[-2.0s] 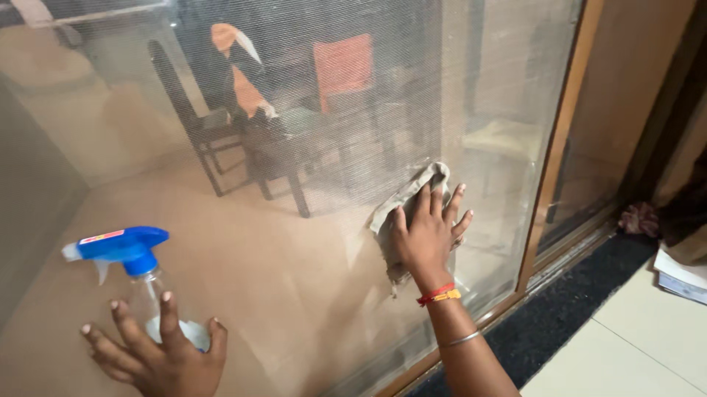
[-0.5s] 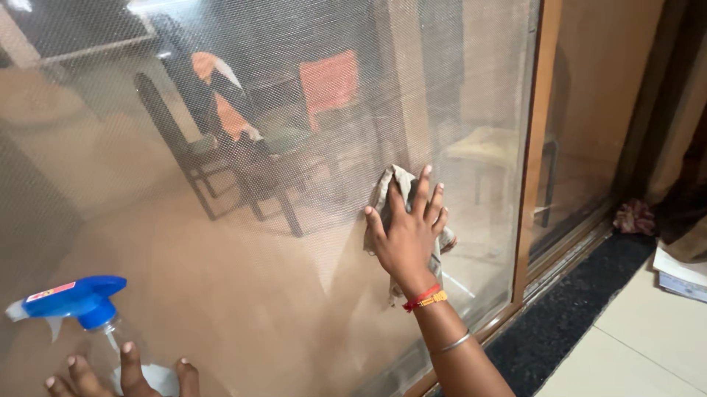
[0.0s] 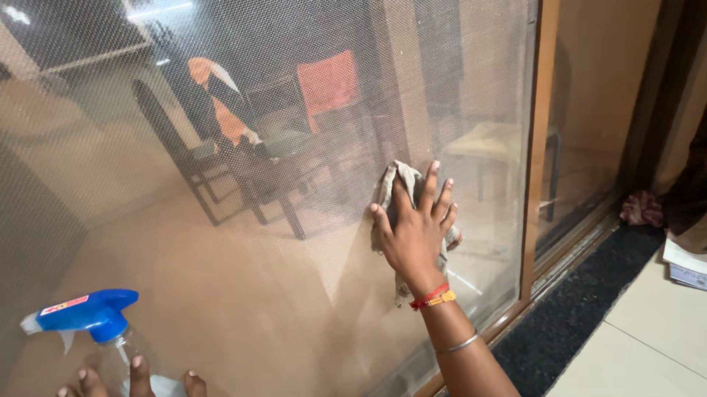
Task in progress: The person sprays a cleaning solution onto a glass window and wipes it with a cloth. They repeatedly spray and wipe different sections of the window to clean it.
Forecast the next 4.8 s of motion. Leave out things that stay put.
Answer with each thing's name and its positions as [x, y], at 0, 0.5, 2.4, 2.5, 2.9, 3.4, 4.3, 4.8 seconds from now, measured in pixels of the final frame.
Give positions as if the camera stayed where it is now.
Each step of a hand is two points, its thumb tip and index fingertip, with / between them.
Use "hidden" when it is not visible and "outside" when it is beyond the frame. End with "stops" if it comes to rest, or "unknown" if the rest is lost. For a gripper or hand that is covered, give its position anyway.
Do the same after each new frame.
clear spray bottle with blue nozzle: hidden [123, 342] hidden [131, 343] [133, 343] [137, 343] stops
grey cleaning cloth: [409, 226] [406, 229] [405, 229] [405, 232] [396, 235] [398, 236] [388, 245] [391, 241]
right hand: [373, 208]/[397, 178] [376, 219]/[397, 189] [387, 202]/[408, 175] [378, 213]/[398, 181] [374, 216]/[392, 186] [378, 213]/[399, 182] [367, 227]/[388, 198] [369, 217]/[388, 186]

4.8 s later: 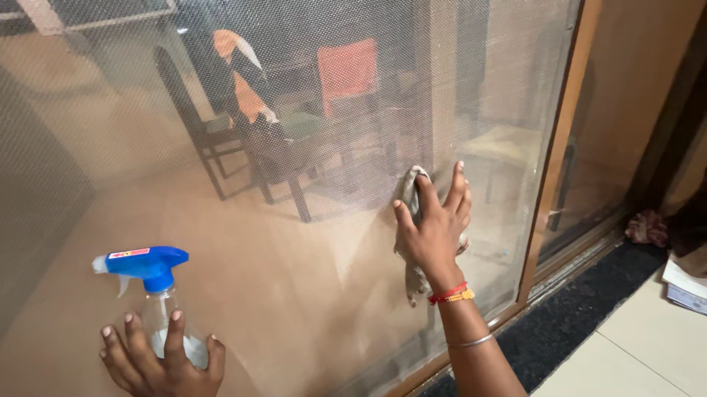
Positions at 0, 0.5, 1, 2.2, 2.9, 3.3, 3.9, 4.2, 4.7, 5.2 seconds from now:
clear spray bottle with blue nozzle: [164, 309] [160, 309] [157, 312] [175, 314] [140, 319] [147, 309] [200, 296] [279, 278] [374, 288] [386, 293]
grey cleaning cloth: [416, 232] [417, 231] [422, 227] [278, 328] [318, 304] [318, 303] [378, 275] [375, 294] [407, 338] [431, 325]
left hand: [205, 336]/[176, 313] [202, 337]/[171, 313] [200, 336]/[168, 313] [209, 344]/[180, 317] [187, 343]/[143, 322] [192, 340]/[139, 317] [230, 336]/[180, 296] [295, 331]/[260, 267] [371, 328]/[365, 264] [379, 322]/[376, 258]
right hand: [396, 205]/[419, 176] [401, 203]/[424, 173] [397, 201]/[426, 175] [261, 316]/[265, 275] [308, 277]/[320, 236] [313, 277]/[323, 240] [383, 239]/[388, 223] [384, 249]/[384, 221] [357, 253]/[365, 220] [422, 243]/[392, 210]

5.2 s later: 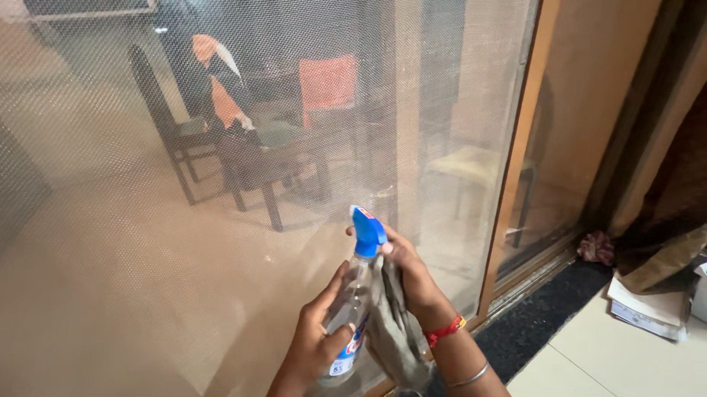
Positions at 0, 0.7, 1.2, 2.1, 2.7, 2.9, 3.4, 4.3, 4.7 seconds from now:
clear spray bottle with blue nozzle: [353, 298] [332, 289] [357, 287] [350, 278] [355, 278] [353, 278] [351, 306] [344, 276] [358, 296]
left hand: [346, 327]/[345, 266] [331, 316]/[317, 257] [347, 328]/[346, 266] [343, 318]/[335, 260] [346, 320]/[339, 259] [345, 320]/[337, 259] [343, 330]/[344, 270] [335, 312]/[335, 265] [357, 318]/[343, 263]
right hand: [387, 249]/[360, 219] [378, 242]/[372, 240] [365, 249]/[367, 217] [369, 255]/[362, 243] [362, 254]/[352, 245] [361, 249]/[353, 243] [373, 262]/[355, 250] [370, 238]/[380, 241] [356, 252]/[362, 231]

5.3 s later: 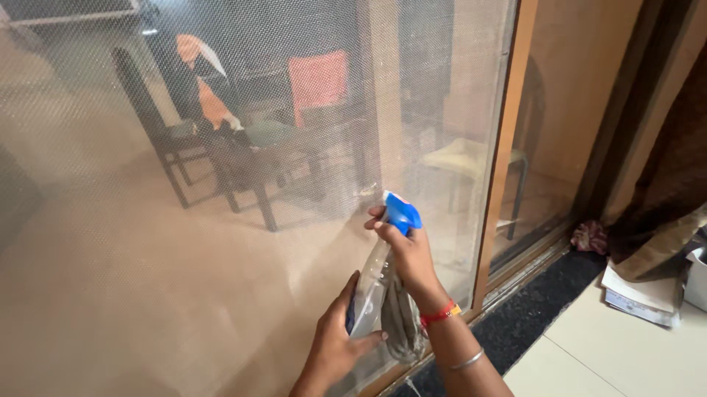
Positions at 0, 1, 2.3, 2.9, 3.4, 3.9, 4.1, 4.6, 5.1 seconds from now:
clear spray bottle with blue nozzle: [377, 272] [368, 275] [365, 274] [366, 275] [310, 260] [259, 273] [258, 272] [255, 276] [244, 277]
grey cleaning cloth: [402, 318] [398, 324] [393, 320] [389, 320] [406, 284] [405, 230] [397, 226] [399, 224] [409, 230]
left hand: [385, 336]/[353, 270] [387, 328]/[344, 272] [386, 326]/[343, 275] [379, 330]/[344, 276] [332, 315]/[317, 281] [284, 327]/[274, 291] [281, 330]/[272, 294] [276, 333]/[263, 294] [260, 335]/[254, 297]
right hand: [380, 224]/[377, 211] [364, 226]/[367, 223] [361, 226]/[363, 222] [359, 234]/[364, 225] [419, 211]/[424, 204] [367, 221]/[393, 181] [343, 238]/[357, 194] [347, 234]/[365, 189] [358, 214]/[395, 173]

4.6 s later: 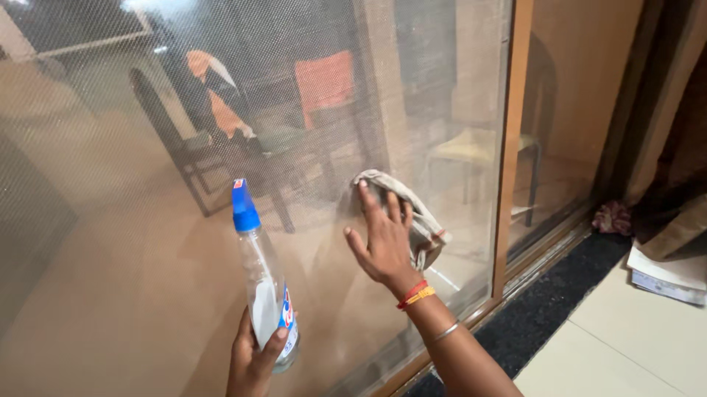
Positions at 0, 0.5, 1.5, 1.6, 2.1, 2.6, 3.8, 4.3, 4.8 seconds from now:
clear spray bottle with blue nozzle: [262, 276] [251, 278] [318, 227] [316, 210] [323, 179] [309, 189] [334, 185] [320, 186] [312, 196]
grey cleaning cloth: [400, 218] [410, 224] [413, 222] [411, 222] [418, 227] [416, 226] [385, 218] [398, 221] [405, 223]
left hand: [284, 330]/[272, 293] [268, 332]/[263, 297] [341, 268]/[320, 248] [341, 253]/[306, 231] [359, 232]/[359, 191] [350, 246]/[330, 206] [346, 243]/[339, 210] [343, 247]/[331, 214] [347, 245]/[326, 218]
right hand: [349, 231]/[364, 186] [359, 211]/[393, 168] [357, 243]/[362, 198] [364, 237]/[370, 194] [365, 244]/[370, 198] [369, 246]/[378, 195] [371, 233]/[363, 190] [377, 238]/[368, 193] [377, 236]/[368, 190]

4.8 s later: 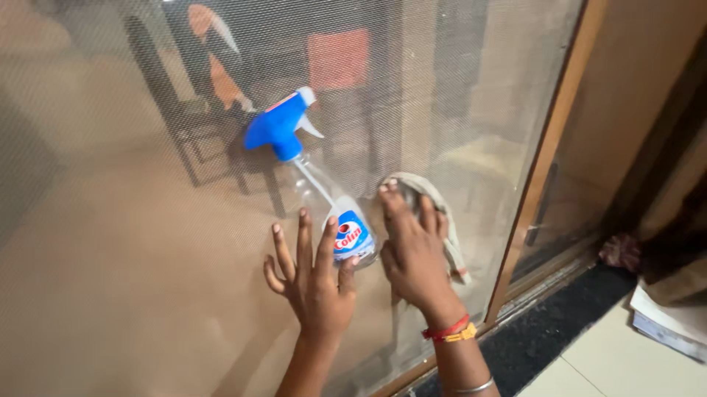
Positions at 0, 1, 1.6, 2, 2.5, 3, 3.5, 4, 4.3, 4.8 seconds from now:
grey cleaning cloth: [425, 234] [419, 241] [397, 244] [401, 249] [399, 251] [384, 256] [386, 253] [387, 254] [384, 256] [391, 264]
left hand: [353, 252]/[334, 218] [356, 262]/[336, 225] [357, 263]/[336, 225] [354, 262]/[334, 227] [353, 261]/[333, 227] [355, 264]/[338, 227] stops
right hand: [389, 245]/[387, 191] [388, 250]/[368, 201] [393, 236]/[386, 199] [394, 238]/[385, 201] [409, 231]/[397, 191] [388, 258]/[370, 212] [384, 257]/[386, 200] [390, 254]/[387, 192] [389, 257]/[380, 196] [396, 259]/[396, 196]

